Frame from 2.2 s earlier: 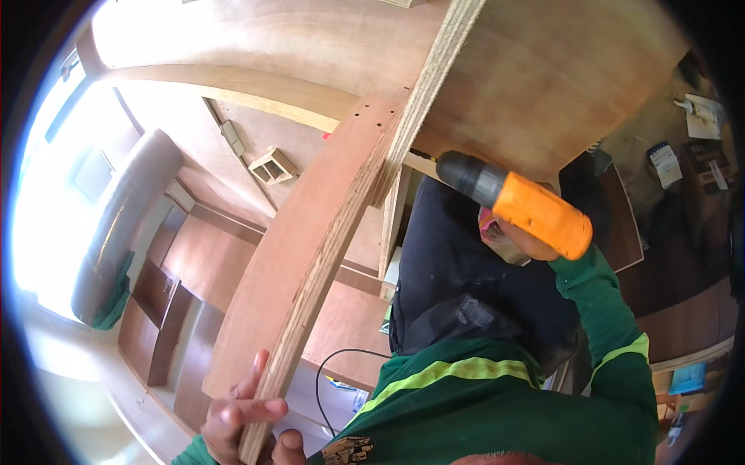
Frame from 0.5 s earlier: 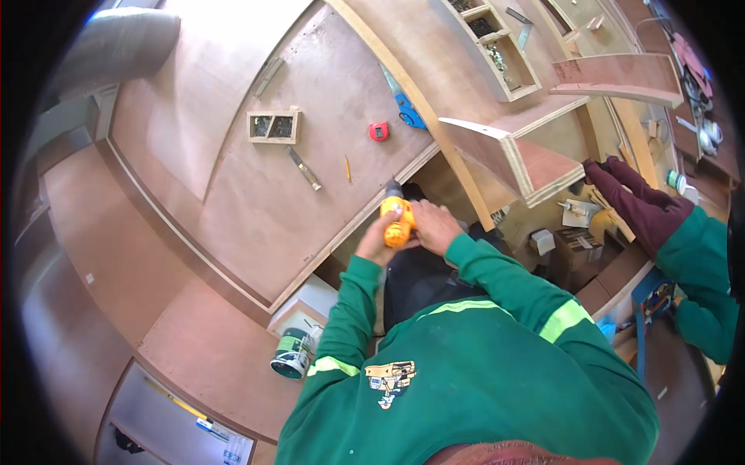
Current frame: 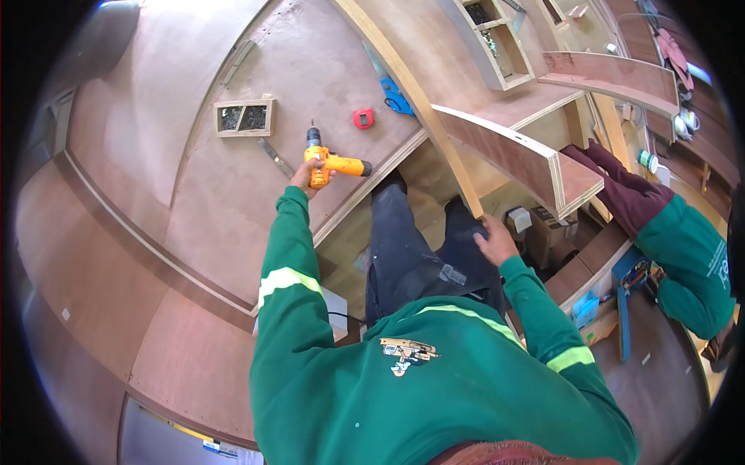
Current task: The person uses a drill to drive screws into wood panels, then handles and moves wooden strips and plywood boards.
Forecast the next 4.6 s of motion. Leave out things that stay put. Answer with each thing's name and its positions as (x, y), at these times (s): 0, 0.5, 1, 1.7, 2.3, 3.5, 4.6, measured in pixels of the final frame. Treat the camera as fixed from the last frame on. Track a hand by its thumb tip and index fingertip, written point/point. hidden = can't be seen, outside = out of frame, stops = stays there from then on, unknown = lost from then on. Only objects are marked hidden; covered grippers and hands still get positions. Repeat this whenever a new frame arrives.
orange cordless drill: (325, 163) (315, 157) (309, 159) stops
long three-compartment wooden screw box: (490, 38) (490, 38) (490, 38) (490, 38) (490, 38) (480, 32) (262, 124)
left hand: (322, 161)/(328, 155) (311, 163)/(304, 161) (410, 123)/(413, 88) (416, 121)/(424, 111) (408, 110)/(411, 101) (480, 55)/(450, 53) (277, 155)/(273, 151)
right hand: (478, 236)/(486, 215) (512, 249)/(515, 239) (597, 150)/(582, 140) (589, 153)/(589, 146) (581, 132)/(578, 128) (457, 340)/(458, 339) (535, 231)/(533, 226)

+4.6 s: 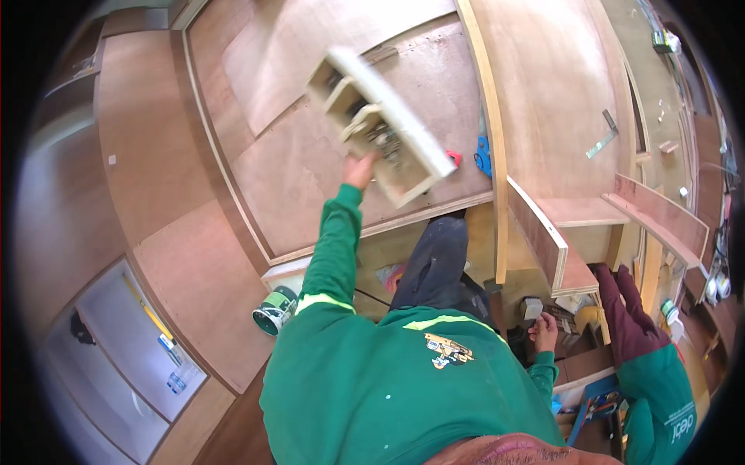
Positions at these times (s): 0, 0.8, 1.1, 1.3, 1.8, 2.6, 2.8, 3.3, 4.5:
long three-compartment wooden screw box: (378, 126) (337, 185) (350, 191) stops
metal try square: (604, 136) (604, 136) (604, 136) (604, 136) (600, 131) (570, 144) (495, 101) (333, 193) hidden
left hand: (374, 153)/(371, 148) (323, 166)/(307, 168) (550, 118)/(549, 106) (599, 151)/(593, 134) (582, 142)/(582, 136) (549, 136)/(553, 130) (481, 115)/(475, 108) (335, 204)/(323, 200) (575, 244)/(566, 211)
right hand: (540, 317)/(541, 313) (597, 265)/(596, 256) (581, 265)/(591, 259) (575, 270)/(585, 260) (573, 275)/(585, 260) (574, 267)/(586, 255) (578, 264)/(588, 255) (581, 249)/(585, 246) (571, 335)/(576, 331)

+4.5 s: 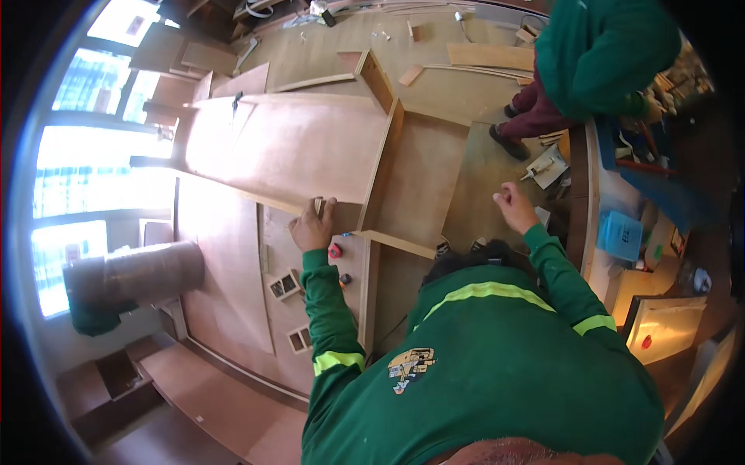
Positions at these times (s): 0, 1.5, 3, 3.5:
left hand: (334, 201)/(320, 200) (323, 131)/(309, 135) (344, 75)/(339, 98) (365, 71)/(354, 98)
right hand: (495, 195)/(504, 188) (362, 69)/(353, 60) (433, 13)/(436, 17) (361, 27)/(362, 29)

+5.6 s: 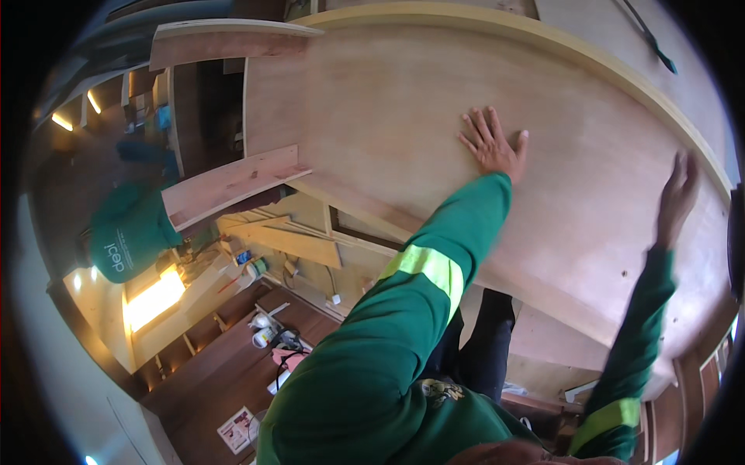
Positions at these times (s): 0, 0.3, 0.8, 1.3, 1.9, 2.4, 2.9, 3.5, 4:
left hand: (525, 134)/(487, 107) (519, 133)/(493, 96) (384, 322)/(383, 321) (458, 348)/(459, 326) (514, 333)/(511, 322) (525, 344)/(520, 330) (570, 399)/(568, 388) (588, 381)/(579, 366) (635, 342)/(627, 325)
right hand: (677, 159)/(689, 155) (507, 393)/(519, 390) (497, 411)/(503, 411) (583, 442)/(592, 441) (614, 464)/(619, 463) unknown

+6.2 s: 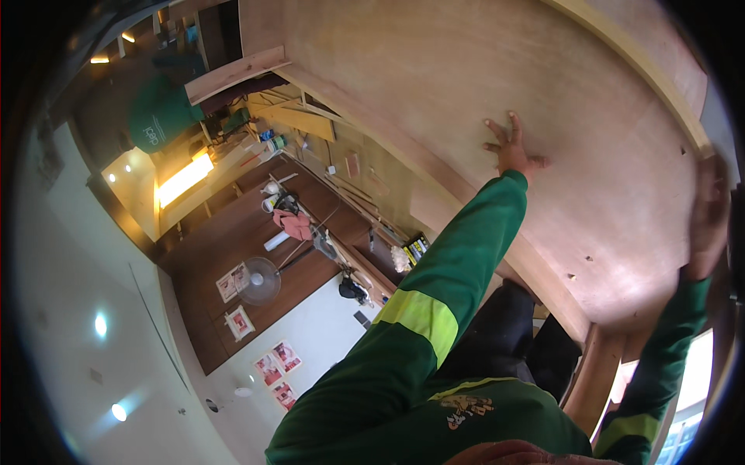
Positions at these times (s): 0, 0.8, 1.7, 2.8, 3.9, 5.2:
left hand: (544, 165)/(508, 111) (555, 159)/(507, 104) (457, 300)/(452, 291) (386, 399)/(404, 396) (394, 300)/(389, 286) (392, 252)/(397, 248)
right hand: (699, 166)/(707, 154) (633, 225)/(641, 220) (660, 269)/(687, 254) (664, 427)/(677, 416) (594, 313)/(615, 304) (331, 147)/(336, 145)

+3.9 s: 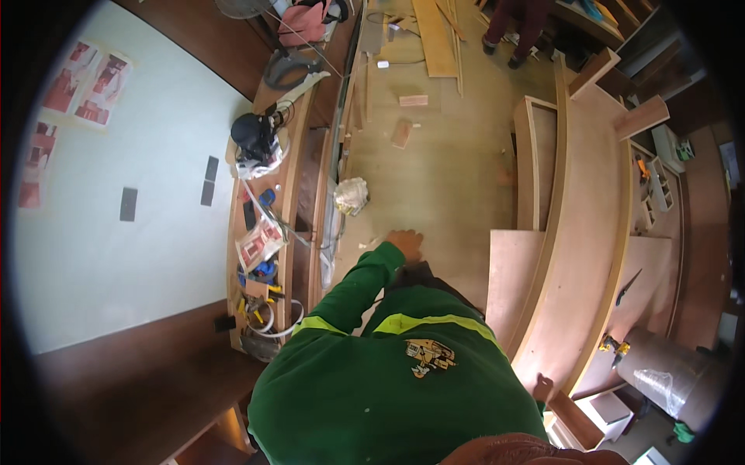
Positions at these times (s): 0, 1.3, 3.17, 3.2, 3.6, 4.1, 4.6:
left hand: (421, 259)/(419, 239) (391, 199)/(388, 199) (380, 46)/(366, 51) (378, 49)/(363, 53) (359, 63)/(340, 71) (355, 93)/(349, 99) (372, 63)/(354, 60)
right hand: (538, 374)/(545, 375) (502, 129)/(502, 134) (472, 40)/(477, 52) (469, 38)/(473, 50) (433, 54)/(437, 60) (422, 53)/(426, 61) (426, 58)/(430, 64)

